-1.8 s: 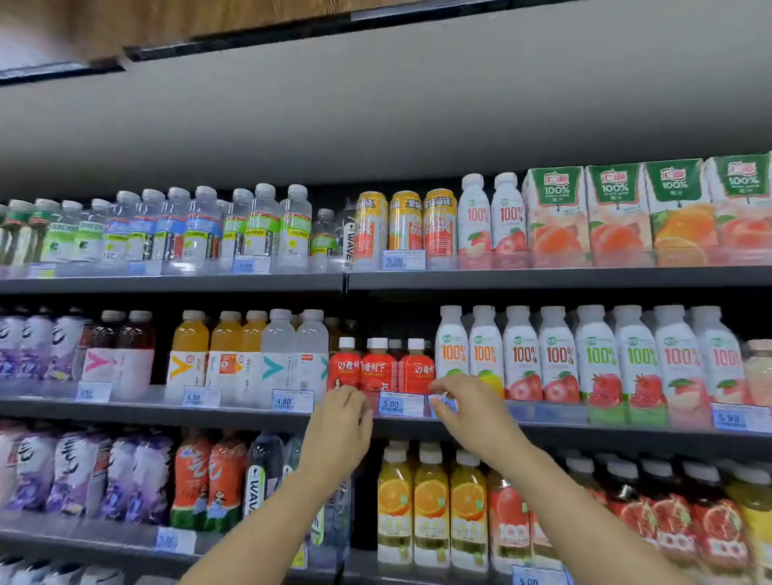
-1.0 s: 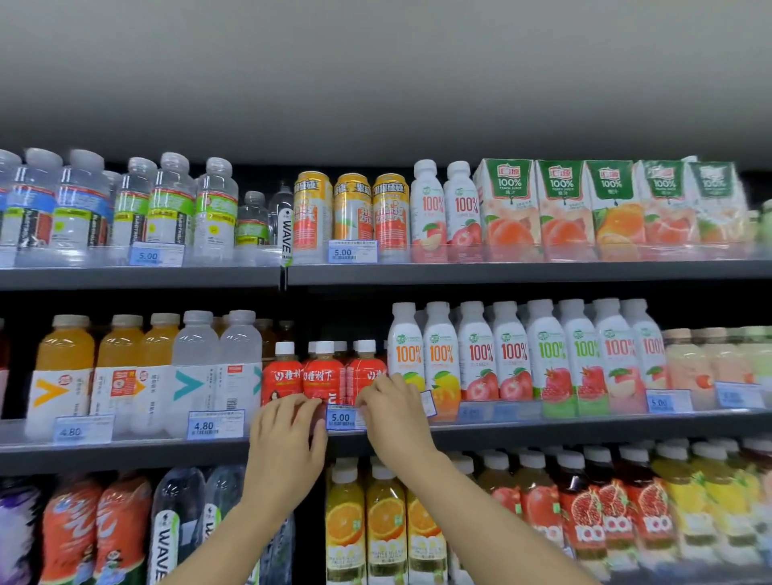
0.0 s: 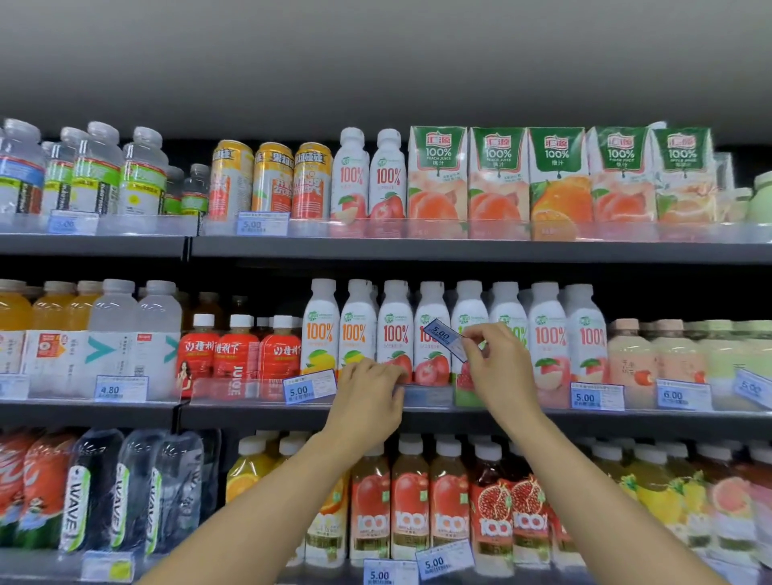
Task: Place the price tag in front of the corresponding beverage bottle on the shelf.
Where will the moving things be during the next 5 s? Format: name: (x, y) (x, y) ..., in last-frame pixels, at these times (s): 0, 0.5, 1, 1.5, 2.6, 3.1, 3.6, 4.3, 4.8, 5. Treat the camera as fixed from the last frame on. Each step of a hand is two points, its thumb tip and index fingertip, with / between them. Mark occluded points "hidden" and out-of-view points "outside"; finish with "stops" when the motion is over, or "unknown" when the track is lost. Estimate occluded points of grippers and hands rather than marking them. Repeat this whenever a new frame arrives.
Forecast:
blue and white 5.00 price tag: (446, 339) (454, 348) (453, 349) (456, 339) (431, 355) (430, 354) (421, 363) (414, 393) (397, 395) (397, 395)
light blue price tag: (427, 397) (427, 397) (431, 395) (415, 366) (414, 425) (415, 416) (415, 403) (416, 404) (391, 387) (387, 386)
left hand: (404, 382)/(406, 371) (409, 383)/(412, 379) (411, 378)/(416, 377) (391, 356)/(401, 356) (393, 425)/(397, 414) (381, 432)/(394, 403) (386, 406)/(398, 384) (391, 400)/(395, 392) (377, 378)/(381, 362) (373, 386)/(374, 364)
right hand: (467, 341)/(463, 336) (474, 350)/(469, 345) (472, 350)/(469, 347) (474, 344)/(471, 340) (449, 358)/(446, 357) (447, 361)/(443, 359) (440, 365)/(434, 362) (433, 383)/(419, 369) (401, 381)/(393, 365) (398, 378)/(390, 366)

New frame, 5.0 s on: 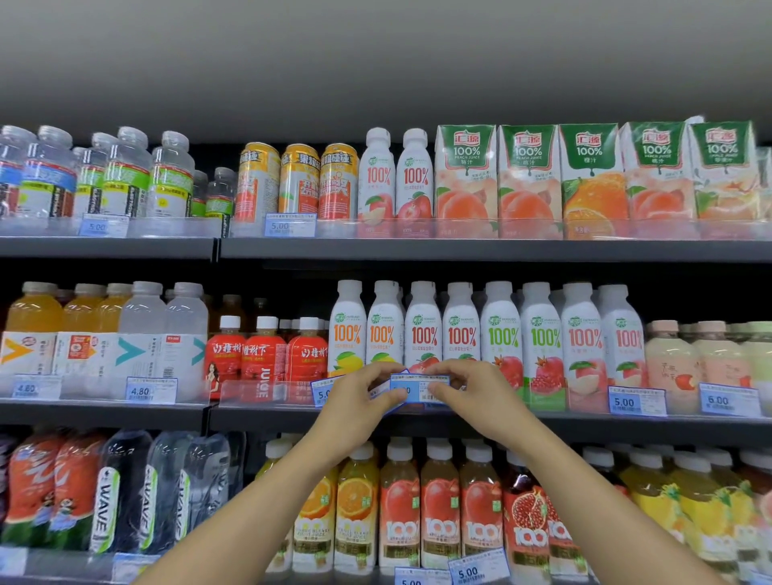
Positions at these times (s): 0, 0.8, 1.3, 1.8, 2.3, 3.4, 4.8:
light blue price tag: (419, 388) (333, 365) (270, 356) (269, 396) hidden (260, 394) (260, 394)
blue and white 5.00 price tag: (326, 391) (326, 391) (326, 391) (326, 391) hidden (344, 387) (648, 412)
blue and white 5.00 price tag: hidden (275, 414) (251, 414) (247, 411) (270, 401) (405, 357) (719, 366)
left hand: (405, 389)/(405, 366) (266, 409)/(271, 404) (238, 419)/(242, 405) (233, 410)/(241, 403) (278, 391)/(276, 379) (327, 374)/(328, 394) (628, 397)/(620, 395)
right hand: (431, 381)/(422, 368) (355, 363)/(348, 362) (285, 363)/(285, 356) (284, 395)/(279, 383) (292, 386)/(283, 371) (427, 353)/(421, 349) (750, 374)/(745, 373)

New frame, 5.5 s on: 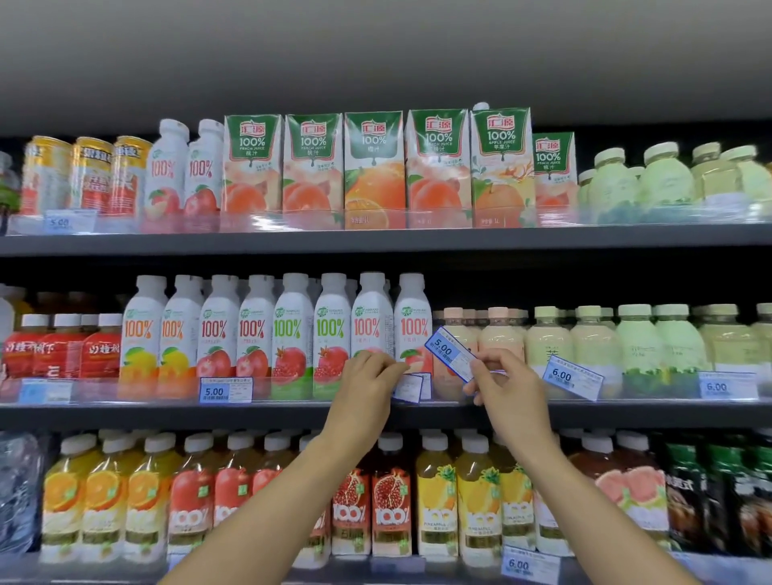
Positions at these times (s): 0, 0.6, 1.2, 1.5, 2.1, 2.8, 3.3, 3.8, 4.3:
blue and white 5.00 price tag: (408, 388) (390, 416) (400, 409) (397, 408) (400, 402) (390, 385) (342, 374) (190, 397) (155, 409)
blue and white 5.00 price tag: (451, 353) (417, 343) (400, 385) (402, 389) (411, 389) stops
blue and white 5.00 price tag: (423, 385) (387, 427) (400, 421) (397, 419) (399, 415) (392, 399) (341, 390) (166, 400) (126, 414)
left hand: (386, 391)/(400, 365) (362, 421)/(372, 404) (372, 415)/(377, 398) (375, 406)/(378, 399) (384, 397)/(387, 389) (361, 370)/(366, 378) (299, 365)/(313, 366) (145, 391)/(151, 373) (101, 409)/(102, 392)
right hand: (477, 361)/(471, 359) (437, 356)/(431, 354) (416, 379)/(408, 369) (425, 391)/(414, 370) (432, 376)/(441, 391) (411, 377)/(406, 362) (361, 368)/(356, 353) (181, 386)/(176, 381) (138, 398)/(136, 392)

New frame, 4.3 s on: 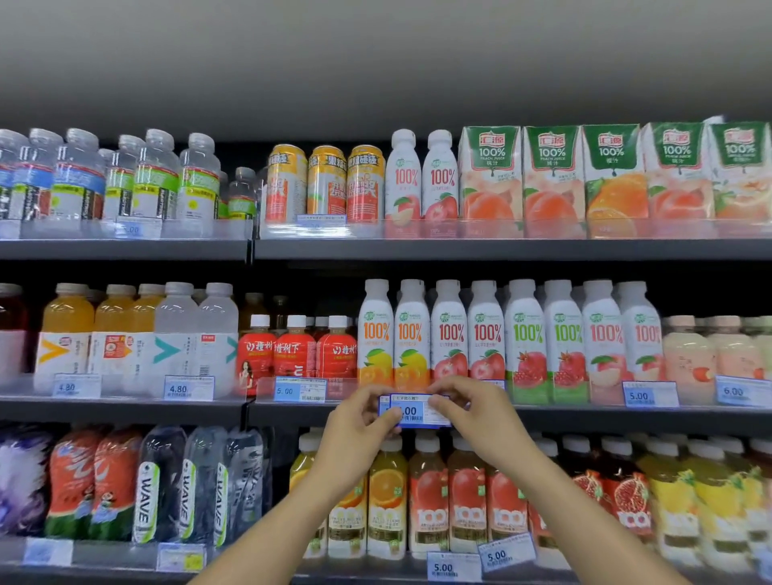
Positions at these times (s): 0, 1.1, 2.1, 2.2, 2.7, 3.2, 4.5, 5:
blue and white 5.00 price tag: (420, 410) (561, 358) hidden hidden (563, 394) stops
blue and white 5.00 price tag: (410, 414) (557, 424) (513, 394) (508, 393) (470, 377) (405, 363) (402, 391) (402, 391)
left hand: (399, 409)/(397, 392) (532, 414)/(538, 395) (478, 378)/(477, 368) (453, 385)/(453, 377) (406, 414)/(397, 384) (404, 403)/(400, 386) (408, 416)/(406, 396) (602, 411)/(593, 405)
right hand: (433, 398)/(427, 393) (582, 369)/(576, 364) (533, 388)/(527, 379) (527, 387)/(520, 379) (494, 378)/(486, 372) (428, 366)/(420, 363) (449, 378)/(450, 382) (664, 399)/(689, 415)

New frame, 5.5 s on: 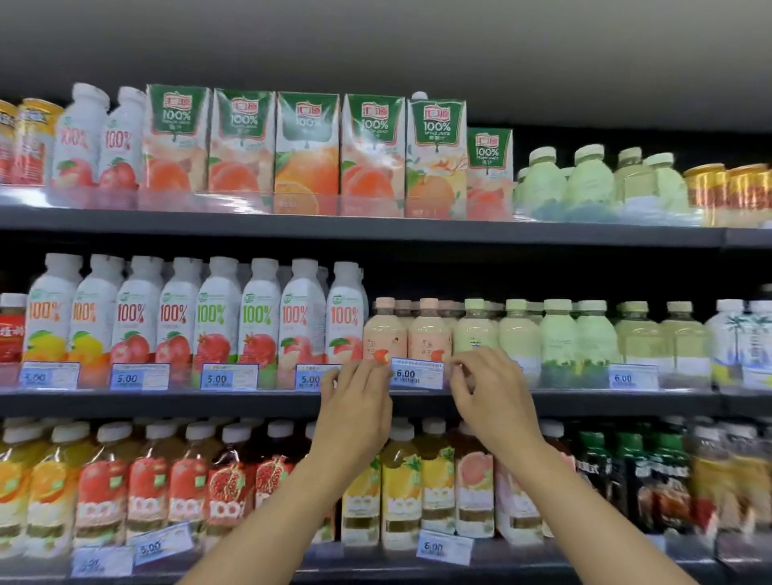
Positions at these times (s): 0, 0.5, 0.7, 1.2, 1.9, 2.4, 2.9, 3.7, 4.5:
blue and white 6.00 price tag: (417, 374) (411, 373) (411, 369) (568, 329) (659, 332) (639, 331) (614, 347) (600, 379) (637, 352)
blue and white 6.00 price tag: (633, 378) (633, 378) (633, 378) (633, 378) (633, 378) (608, 394) (605, 391) (605, 391) (628, 383)
left hand: (380, 389)/(386, 376) (381, 403)/(383, 378) (387, 402)/(391, 380) (541, 392)/(541, 379) (620, 370)/(617, 367) (585, 404)/(585, 399) (583, 405)/(583, 402) (579, 398)/(581, 394) (612, 386)/(602, 386)
right hand: (457, 371)/(451, 364) (421, 365)/(416, 352) (424, 359)/(420, 356) (591, 332)/(581, 327) (682, 333)/(673, 330) (659, 332)/(655, 328) (633, 348)/(628, 349) (618, 370)/(594, 361) (655, 342)/(644, 340)

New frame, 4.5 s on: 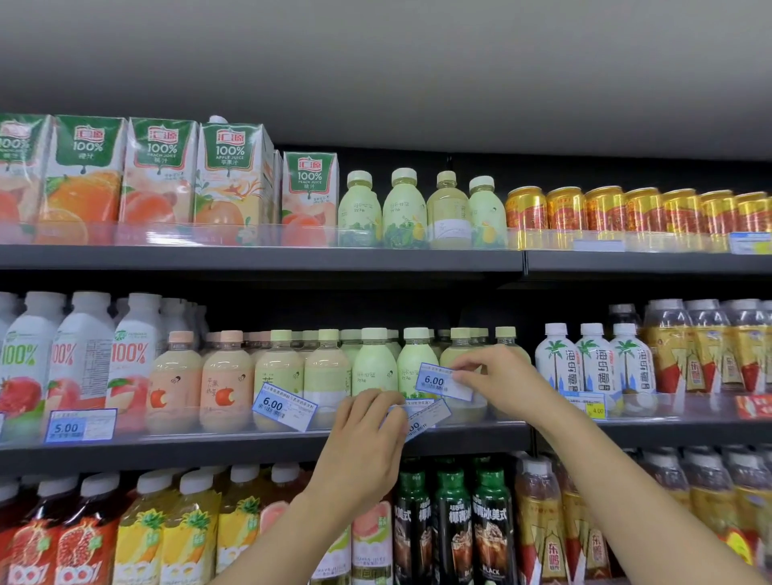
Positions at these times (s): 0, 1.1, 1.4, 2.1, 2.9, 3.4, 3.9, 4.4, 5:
blue and white 6.00 price tag: (444, 382) (461, 390) (441, 384) (330, 411) (218, 421) (235, 417) (231, 424) (311, 374) (327, 375)
blue and white 6.00 price tag: (427, 419) (443, 423) (412, 409) (311, 428) (213, 440) (235, 435) (247, 440) (259, 445) (295, 413)
left hand: (399, 424)/(395, 423) (418, 429)/(415, 429) (394, 411)/(394, 417) (290, 429)/(287, 416) (186, 437)/(192, 415) (224, 439)/(224, 397) (233, 430)/(232, 408) (247, 429)/(253, 422) (273, 406)/(292, 368)
right hand: (457, 372)/(448, 369) (483, 383)/(466, 372) (461, 379)/(445, 363) (344, 411)/(332, 401) (237, 425)/(227, 416) (256, 422)/(251, 416) (248, 423)/(242, 410) (328, 372)/(327, 375) (343, 375)/(340, 380)

